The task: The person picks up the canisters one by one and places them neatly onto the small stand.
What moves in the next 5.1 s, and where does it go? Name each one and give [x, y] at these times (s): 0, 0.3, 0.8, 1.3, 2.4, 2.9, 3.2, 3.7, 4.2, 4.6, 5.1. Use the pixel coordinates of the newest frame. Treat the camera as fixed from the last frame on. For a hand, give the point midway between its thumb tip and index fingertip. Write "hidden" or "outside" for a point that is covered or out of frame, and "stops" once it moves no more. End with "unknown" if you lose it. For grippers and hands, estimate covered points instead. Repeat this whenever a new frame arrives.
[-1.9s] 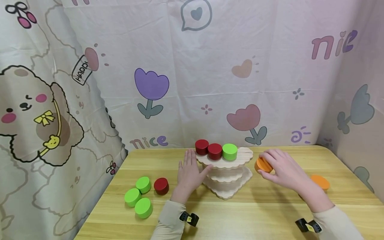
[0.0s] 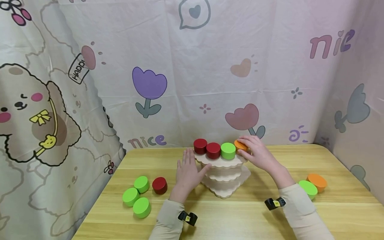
right hand: [235, 147] [235, 148] [236, 147] [246, 150] [285, 175] [298, 185] [301, 190] [304, 193] [301, 195] [297, 194] [300, 195]

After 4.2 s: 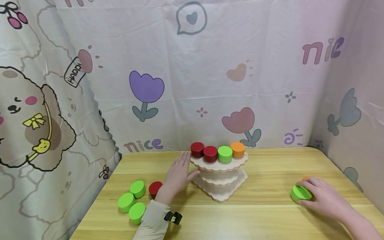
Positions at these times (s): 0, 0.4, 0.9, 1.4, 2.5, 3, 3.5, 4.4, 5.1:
green round canister: [301, 194] [302, 194] [303, 195] [293, 192] [256, 185] [240, 183] [225, 184] [216, 180] [210, 177]
right hand: [297, 197] [293, 196] [296, 197] [287, 193] [250, 188] [234, 187] [219, 187] [210, 186] [204, 183]

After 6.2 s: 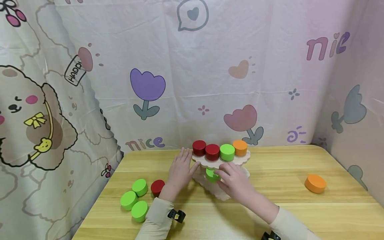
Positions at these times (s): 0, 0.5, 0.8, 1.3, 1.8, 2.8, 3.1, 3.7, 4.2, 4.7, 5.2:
orange round canister: [316, 184] [316, 184] [316, 184] [316, 184] [315, 184] [315, 183] [315, 183] [313, 183] [309, 180] [299, 179] [286, 182]
right hand: [212, 179] [229, 180] [243, 180] [267, 179] [292, 174] [306, 180] [310, 182] [309, 181] [303, 181] [293, 180] [281, 183]

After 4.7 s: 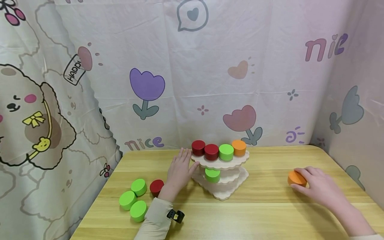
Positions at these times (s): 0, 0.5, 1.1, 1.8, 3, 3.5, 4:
orange round canister: [297, 179] [285, 182] [270, 186] [250, 183] [234, 177] [231, 176] [230, 175]
right hand: [292, 180] [279, 183] [264, 188] [244, 185] [229, 180] stops

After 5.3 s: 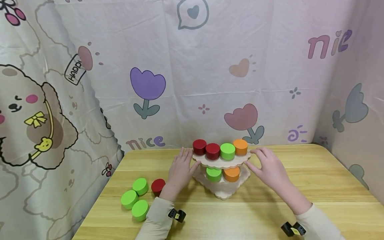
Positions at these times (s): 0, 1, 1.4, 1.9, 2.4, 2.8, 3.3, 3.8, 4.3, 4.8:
green round canister: [140, 211] [140, 211] [140, 211] [140, 211] [140, 211] [140, 211] [140, 211] [143, 207] [145, 205] [150, 208]

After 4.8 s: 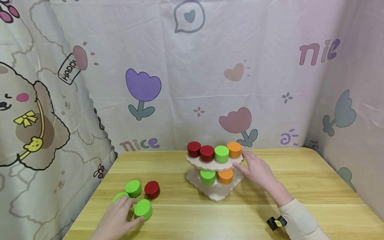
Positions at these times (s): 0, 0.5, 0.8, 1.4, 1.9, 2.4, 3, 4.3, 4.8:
green round canister: [143, 210] [146, 211] [152, 212] [173, 213] [192, 209] [206, 203] [219, 197] [227, 193] [231, 190]
left hand: [137, 213] [142, 214] [148, 215] [168, 216] [188, 211] [202, 205] [214, 199] [221, 197] [220, 194]

